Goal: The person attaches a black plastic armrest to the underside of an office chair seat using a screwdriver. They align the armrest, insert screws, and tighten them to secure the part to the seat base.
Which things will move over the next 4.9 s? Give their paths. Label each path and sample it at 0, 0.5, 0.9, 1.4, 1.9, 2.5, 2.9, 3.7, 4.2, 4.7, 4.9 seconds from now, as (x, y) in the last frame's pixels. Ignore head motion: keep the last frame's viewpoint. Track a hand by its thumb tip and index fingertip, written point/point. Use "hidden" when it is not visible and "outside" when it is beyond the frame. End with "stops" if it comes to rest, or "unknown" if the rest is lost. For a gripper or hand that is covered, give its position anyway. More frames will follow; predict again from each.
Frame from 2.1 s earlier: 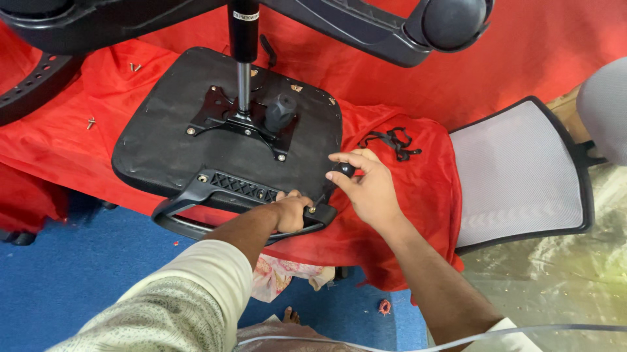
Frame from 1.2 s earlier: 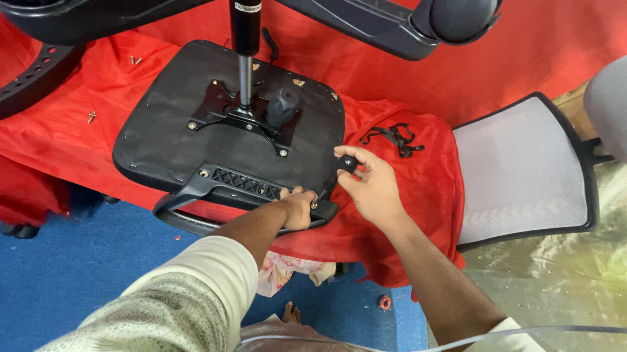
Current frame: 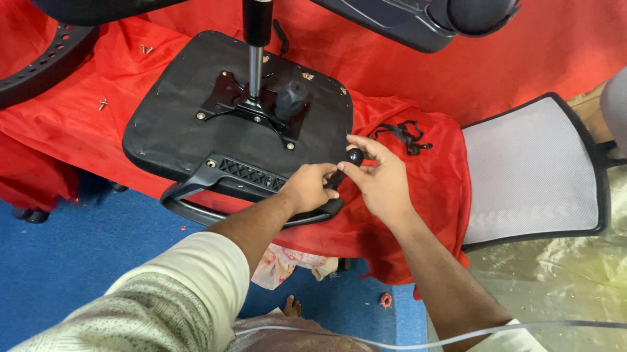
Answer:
left hand: (338, 192)/(339, 173) (341, 188)/(337, 177) (343, 184)/(341, 174) (326, 169)/(347, 154) (344, 179)/(347, 167) (310, 198)/(322, 180) (305, 206)/(319, 193) (302, 219)/(319, 196) (302, 218)/(315, 195) (303, 217)/(321, 193) (305, 216)/(320, 193)
right hand: (344, 165)/(349, 137) (345, 163)/(344, 148) (349, 168)/(346, 139) (351, 166)/(350, 138) (356, 163)/(357, 138) (358, 164)/(359, 135) (340, 168)/(342, 145) (342, 171)/(341, 145) (347, 168)/(349, 139) (341, 165)/(344, 144) (347, 168)/(349, 140)

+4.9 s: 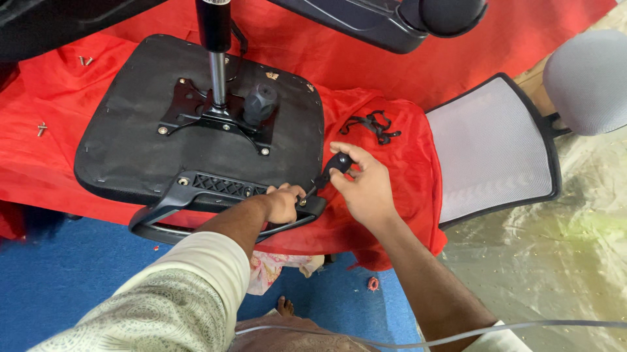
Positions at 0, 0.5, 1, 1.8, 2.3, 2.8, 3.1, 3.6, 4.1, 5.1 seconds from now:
left hand: (293, 221)/(304, 194) (297, 191)/(300, 195) (299, 206)/(300, 206) (301, 213)/(300, 207) (300, 211)/(303, 207) (301, 216)/(301, 209) (300, 216)/(300, 212) (303, 215)/(300, 208) (300, 208)/(300, 204) (299, 214)/(299, 209)
right hand: (334, 173)/(332, 144) (326, 175)/(331, 144) (320, 178)/(322, 157) (326, 175)/(322, 144) (329, 175)/(326, 153) (319, 175)/(320, 158) (330, 178)/(322, 148) (327, 173)/(325, 140) (318, 172)/(317, 150) (310, 167)/(313, 146)

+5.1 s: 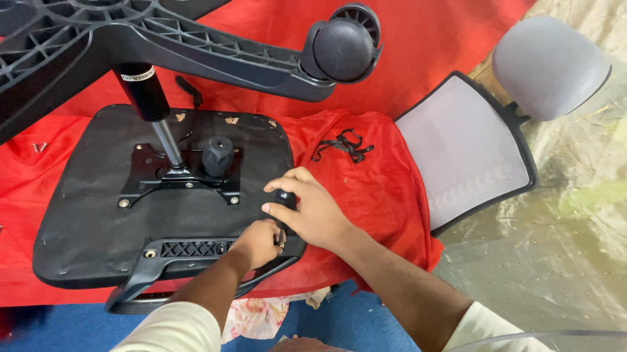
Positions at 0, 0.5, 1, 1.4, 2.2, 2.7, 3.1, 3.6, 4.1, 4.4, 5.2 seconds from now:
right hand: (268, 211)/(267, 189) (269, 214)/(262, 190) (281, 206)/(269, 178) (279, 208)/(275, 181) (280, 205)/(271, 180) (278, 209)/(267, 183) (277, 205)/(273, 183) (270, 206)/(269, 184) (280, 206)/(271, 185) (281, 203)/(275, 181) (282, 203)/(270, 176)

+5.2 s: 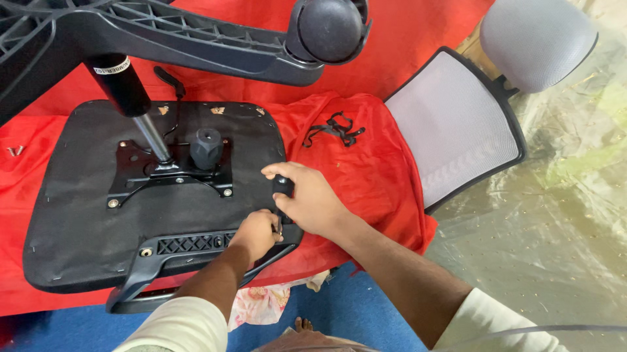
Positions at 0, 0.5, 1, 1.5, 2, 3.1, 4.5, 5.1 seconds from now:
right hand: (277, 197)/(263, 169) (279, 198)/(265, 169) (265, 202)/(259, 175) (263, 201)/(262, 181) (267, 198)/(269, 179) (266, 198)/(268, 178) (270, 207)/(262, 184) (278, 212)/(261, 184)

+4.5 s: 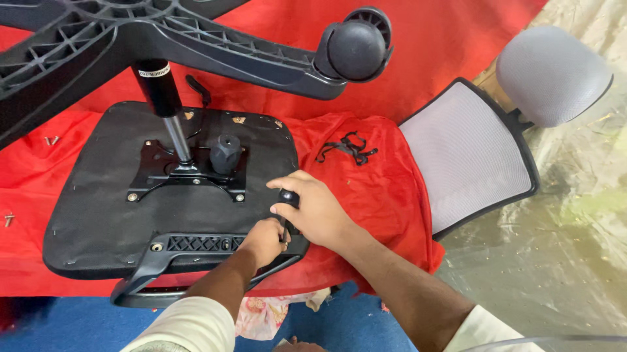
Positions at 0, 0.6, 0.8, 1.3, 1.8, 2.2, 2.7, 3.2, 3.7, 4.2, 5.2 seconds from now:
black-handled screwdriver: (287, 206) (288, 210) (291, 212) (294, 217) (290, 211) (295, 207) (293, 206) (293, 207) (294, 206) (298, 205) (289, 206)
right hand: (277, 210)/(271, 188) (284, 216)/(270, 188) (285, 215)/(272, 190) (287, 224)/(271, 202) (286, 220)/(274, 189) (285, 209)/(281, 193) (284, 206)/(285, 191) (281, 205)/(281, 190) (286, 206)/(278, 181) (293, 208)/(283, 185) (285, 207)/(280, 179)

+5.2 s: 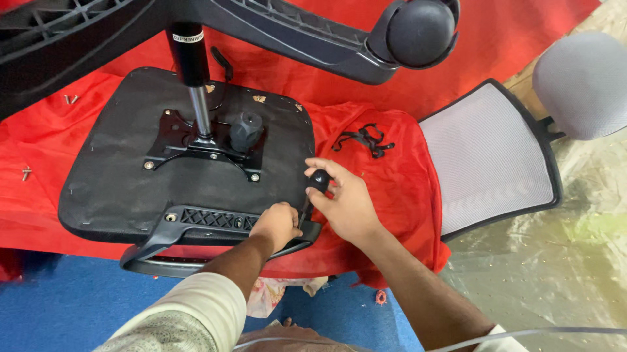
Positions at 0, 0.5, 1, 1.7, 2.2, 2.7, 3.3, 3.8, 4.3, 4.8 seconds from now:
black-handled screwdriver: (313, 192) (314, 188) (320, 188) (328, 190) (325, 193) (324, 191) (325, 192) (322, 192) (319, 197) (317, 198)
right hand: (309, 192)/(307, 164) (310, 191)/(313, 160) (315, 187)/(319, 163) (332, 191)/(325, 165) (328, 197)/(321, 169) (321, 192)/(315, 166) (325, 194)/(318, 170) (320, 195)/(320, 167) (311, 199)/(312, 178) (307, 198)/(310, 182)

